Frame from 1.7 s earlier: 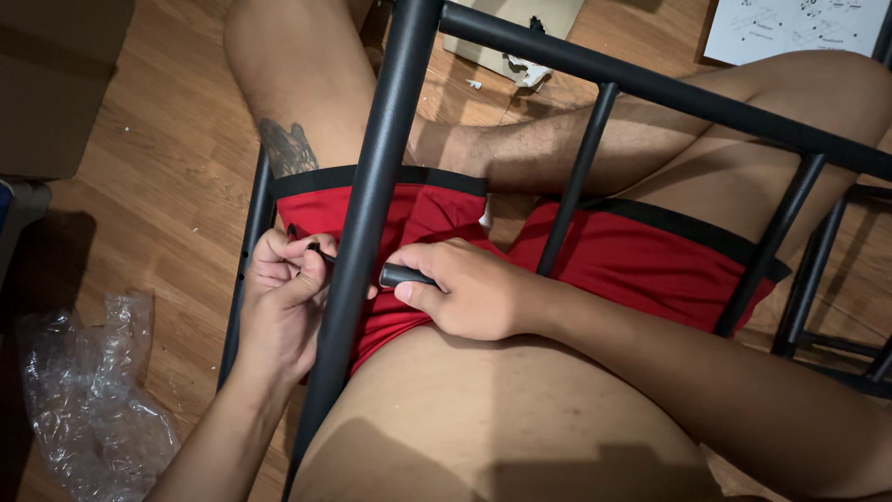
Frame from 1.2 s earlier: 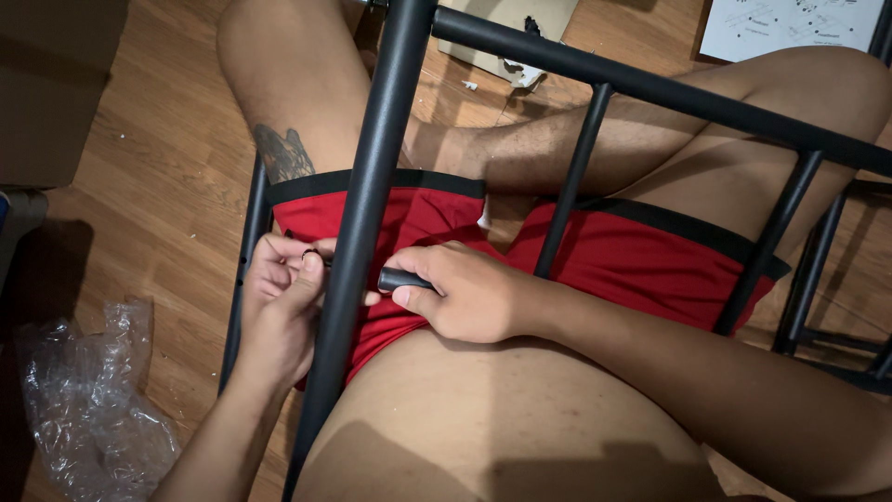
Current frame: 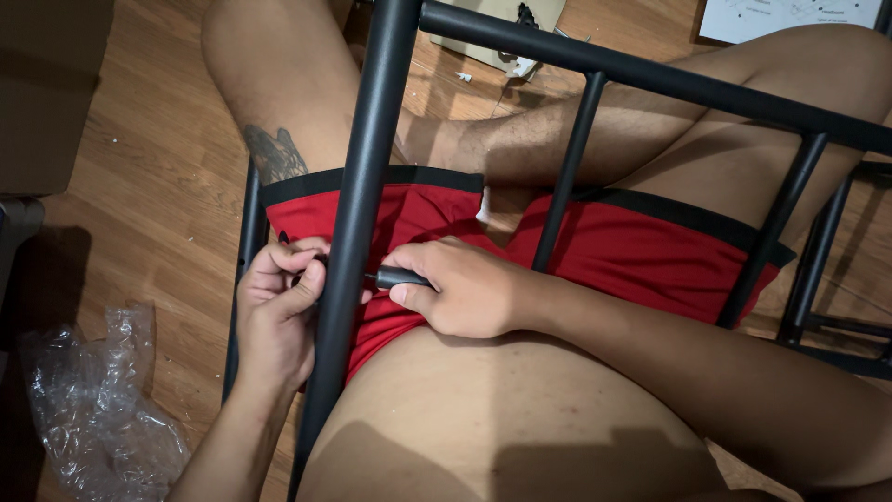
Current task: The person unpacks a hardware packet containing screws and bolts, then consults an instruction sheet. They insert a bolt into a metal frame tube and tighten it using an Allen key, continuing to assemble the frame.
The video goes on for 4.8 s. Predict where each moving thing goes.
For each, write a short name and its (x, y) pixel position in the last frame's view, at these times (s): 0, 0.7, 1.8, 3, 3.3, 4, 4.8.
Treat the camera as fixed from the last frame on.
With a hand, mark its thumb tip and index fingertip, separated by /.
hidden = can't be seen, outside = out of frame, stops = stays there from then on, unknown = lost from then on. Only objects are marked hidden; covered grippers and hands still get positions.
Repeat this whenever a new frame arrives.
thick curved black frame tube: (371, 139) (386, 137) (376, 154) (362, 153) (362, 162) (364, 153) (378, 126)
black ladder-like rail panel: (569, 172) (571, 177) (561, 199) (546, 202) (544, 207) (548, 200) (563, 174)
black bolt: (321, 261) (330, 261) hidden hidden (326, 264) (330, 243) (335, 220)
left hand: (316, 259)/(309, 266) (313, 260)/(324, 259) (309, 256)/(328, 263) (306, 256)/(321, 263) (315, 267)/(327, 253) (311, 256)/(332, 257) (313, 204)/(333, 210)
right hand: (395, 292)/(391, 294) (394, 292)/(382, 285) (373, 306)/(363, 297) outside outside outside outside

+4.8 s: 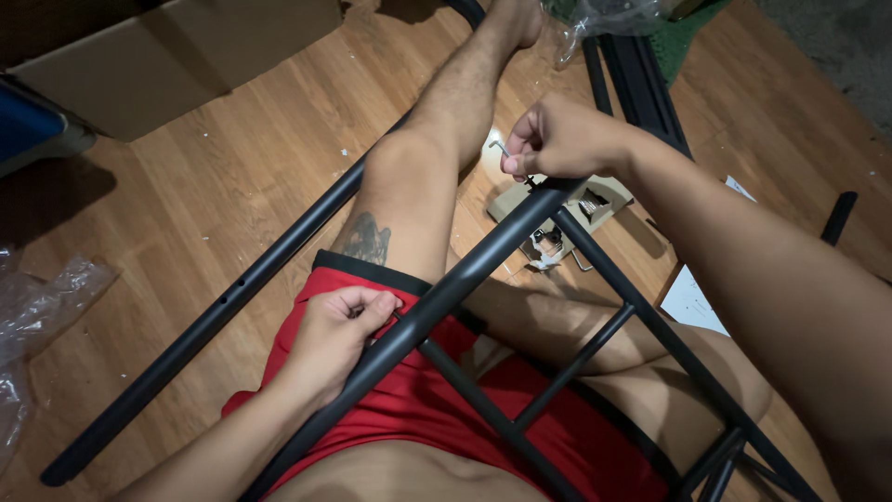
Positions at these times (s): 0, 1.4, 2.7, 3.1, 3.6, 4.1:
silver Allen key: (502, 149) (504, 155) (502, 168) (504, 163) (494, 168) (495, 172)
black bolt: (530, 183) (531, 191) (528, 197) (529, 195) (521, 198) (521, 198)
left hand: (391, 297)/(399, 307) (389, 309)/(395, 317) (399, 322)/(391, 328) (400, 321)/(394, 322) (396, 321)/(391, 326) (400, 317)/(382, 330)
right hand: (508, 169)/(516, 169) (510, 182)/(514, 179) (512, 187)/(506, 187) (507, 187)/(520, 174) (507, 191)/(511, 183) (510, 194)/(509, 186)

